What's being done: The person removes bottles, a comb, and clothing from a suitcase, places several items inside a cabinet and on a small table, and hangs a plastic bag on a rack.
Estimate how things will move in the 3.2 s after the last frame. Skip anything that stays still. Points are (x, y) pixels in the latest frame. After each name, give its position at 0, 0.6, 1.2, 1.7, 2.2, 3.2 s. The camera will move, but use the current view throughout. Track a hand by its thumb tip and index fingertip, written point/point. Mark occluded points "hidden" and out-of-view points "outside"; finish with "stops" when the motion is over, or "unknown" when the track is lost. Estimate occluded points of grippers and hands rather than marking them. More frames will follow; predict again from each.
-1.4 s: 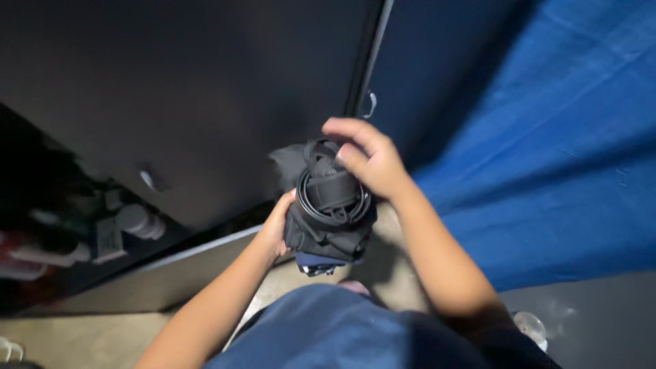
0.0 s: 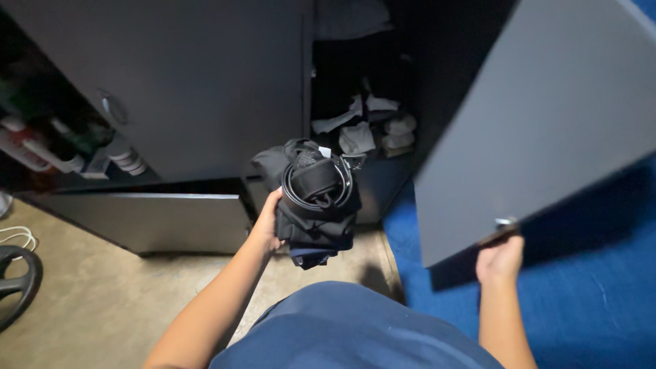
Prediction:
stack of folded dark clothes: (313, 217) (315, 230) (303, 231) (313, 231) (304, 227) (332, 226)
coiled black belt: (317, 181) (325, 192) (315, 213) (391, 144) (355, 144) hidden
gray cabinet door: (538, 128) (545, 169) (559, 188) stops
left hand: (279, 188)/(300, 193) (286, 197)/(305, 202) (288, 211)/(299, 208) (284, 220)/(301, 225) (275, 218)/(292, 222) (308, 212)/(318, 214)
right hand: (512, 224)/(503, 218) (523, 283)/(536, 282) (306, 243)/(311, 193) (382, 166)/(404, 129) (349, 158)/(364, 130) (376, 185)/(369, 172)

